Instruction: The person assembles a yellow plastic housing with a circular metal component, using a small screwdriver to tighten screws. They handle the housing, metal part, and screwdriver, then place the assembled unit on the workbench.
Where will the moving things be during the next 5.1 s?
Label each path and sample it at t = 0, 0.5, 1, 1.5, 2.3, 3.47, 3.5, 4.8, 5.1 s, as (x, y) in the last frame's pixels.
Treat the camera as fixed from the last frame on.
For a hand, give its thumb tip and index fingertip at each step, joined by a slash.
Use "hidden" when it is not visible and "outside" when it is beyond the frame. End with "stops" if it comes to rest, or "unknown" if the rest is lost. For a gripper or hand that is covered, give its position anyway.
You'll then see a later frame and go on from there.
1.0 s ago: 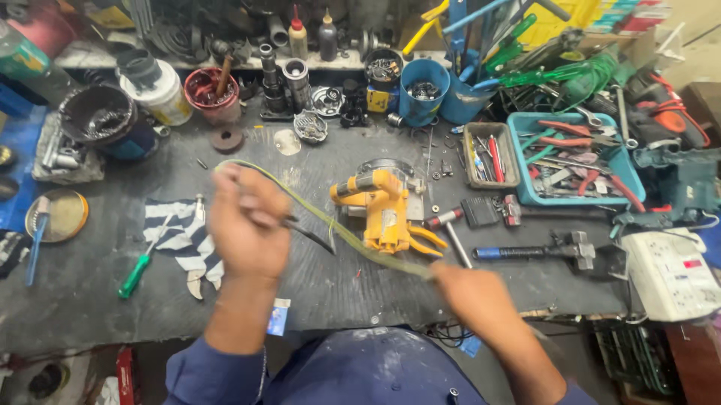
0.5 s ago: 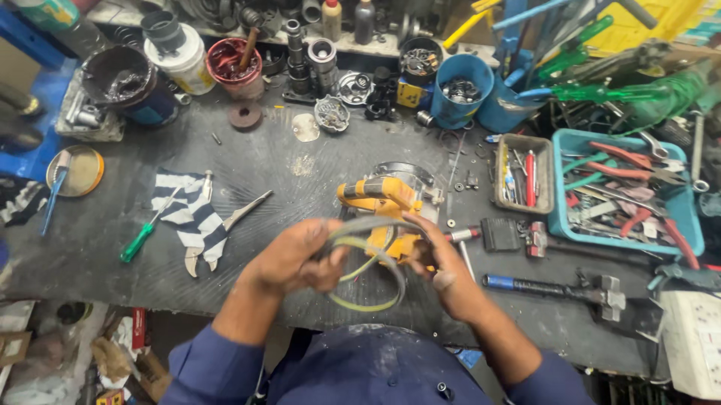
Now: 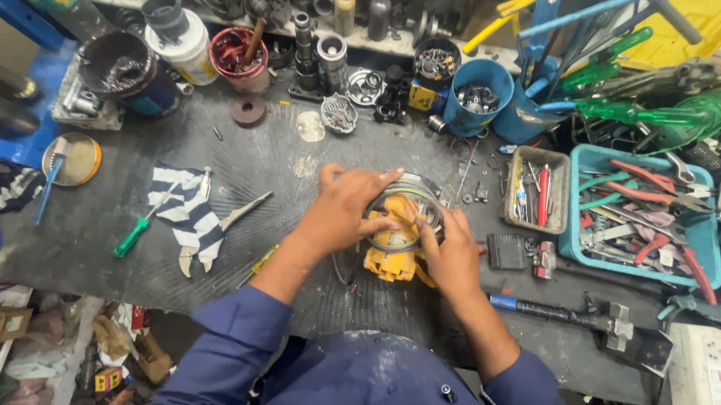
yellow power saw: (394, 231) (410, 187) (410, 144) (421, 148) stops
grey-green power cord: (402, 214) (427, 148) (416, 93) stops
black and white striped cloth: (186, 208) (186, 208) (186, 208) (186, 208) (222, 227) (297, 314) (303, 313) (275, 205) (272, 211)
silver locking pliers: (214, 234) (214, 234) (214, 234) (214, 234) (248, 217) (325, 346) (329, 345) (490, 280) (481, 280)
green-handled screwdriver: (142, 225) (142, 225) (142, 225) (142, 225) (142, 225) (142, 225) (144, 225) (270, 217) (410, 279)
small blue and white packet: (259, 316) (259, 316) (259, 316) outside hidden hidden hidden hidden hidden
left hand: (393, 228)/(397, 173) (419, 138)/(419, 98) (329, 146)/(329, 134) (247, 356)/(221, 335) (240, 220)/(227, 193) (135, 251)/(141, 237) (138, 239)/(142, 226) (280, 235)/(265, 205) (389, 283)/(411, 260)
right hand: (418, 223)/(430, 202) (386, 244)/(393, 216) (410, 156)/(424, 124) (419, 175)/(469, 142) (276, 270)/(267, 232) (331, 304)/(317, 297) (334, 302)/(321, 295) (462, 300)/(482, 279) (478, 313)/(499, 277)

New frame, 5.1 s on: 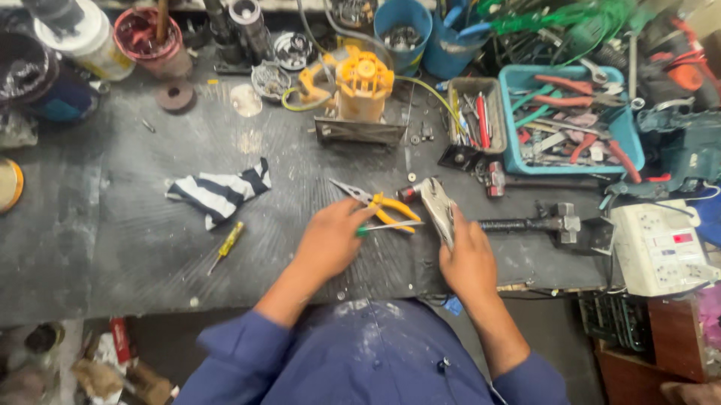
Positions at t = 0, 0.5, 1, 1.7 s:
silver locking pliers: (440, 214) (449, 225) (562, 213) (596, 125)
green-handled screwdriver: (374, 228) (378, 239) (411, 212) hidden
yellow needle-nose pliers: (377, 204) (366, 215) (407, 192) (550, 101)
small red-headed mallet: (422, 202) (454, 254) (579, 205) (570, 200)
left hand: (355, 236)/(371, 210) (361, 247)/(365, 228) (393, 222)/(411, 196) (522, 129)/(523, 102)
right hand: (445, 246)/(456, 207) (443, 252)/(465, 216) (529, 220)/(562, 202) (543, 162)/(586, 144)

